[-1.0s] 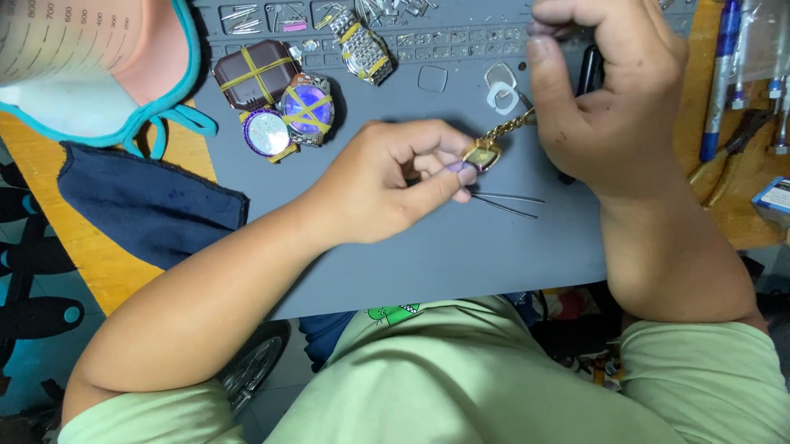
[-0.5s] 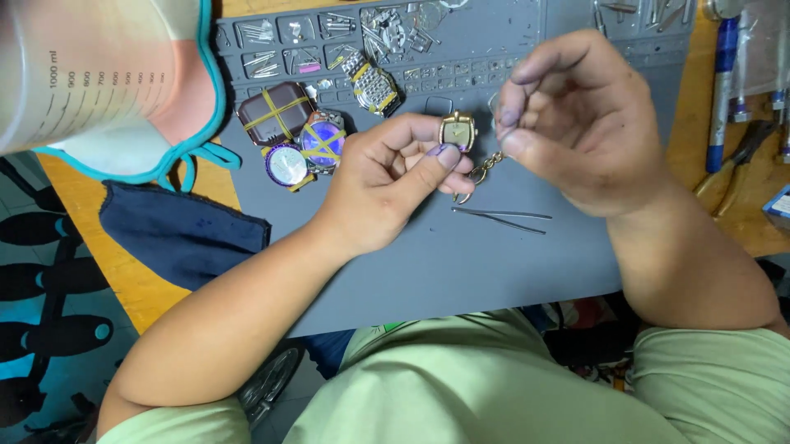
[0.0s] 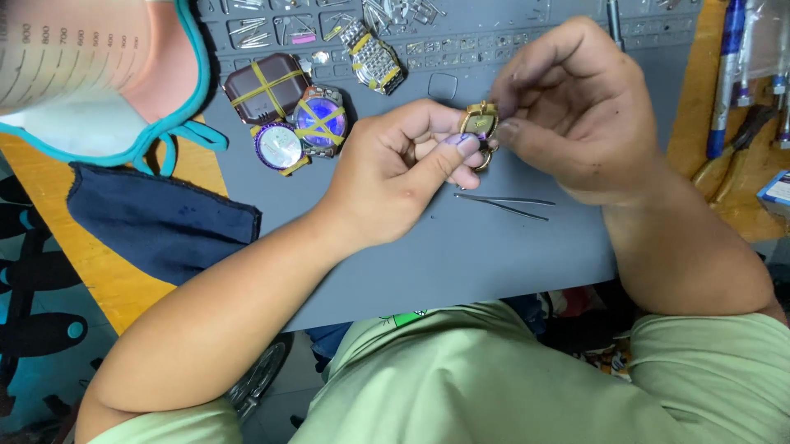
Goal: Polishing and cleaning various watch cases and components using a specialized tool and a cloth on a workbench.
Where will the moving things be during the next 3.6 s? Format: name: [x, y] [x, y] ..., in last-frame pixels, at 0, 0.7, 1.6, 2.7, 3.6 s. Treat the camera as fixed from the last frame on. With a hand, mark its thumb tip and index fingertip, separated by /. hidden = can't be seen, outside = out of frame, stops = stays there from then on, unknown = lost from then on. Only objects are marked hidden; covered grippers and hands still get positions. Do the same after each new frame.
left hand: [469, 144]/[476, 140] [473, 153]/[477, 157] [475, 149]/[479, 147] [474, 149]/[474, 147] [473, 147]/[487, 135]
right hand: [498, 125]/[529, 86] [505, 137]/[543, 120] [527, 113]/[530, 84] [499, 129]/[527, 83] [503, 121]/[527, 87]

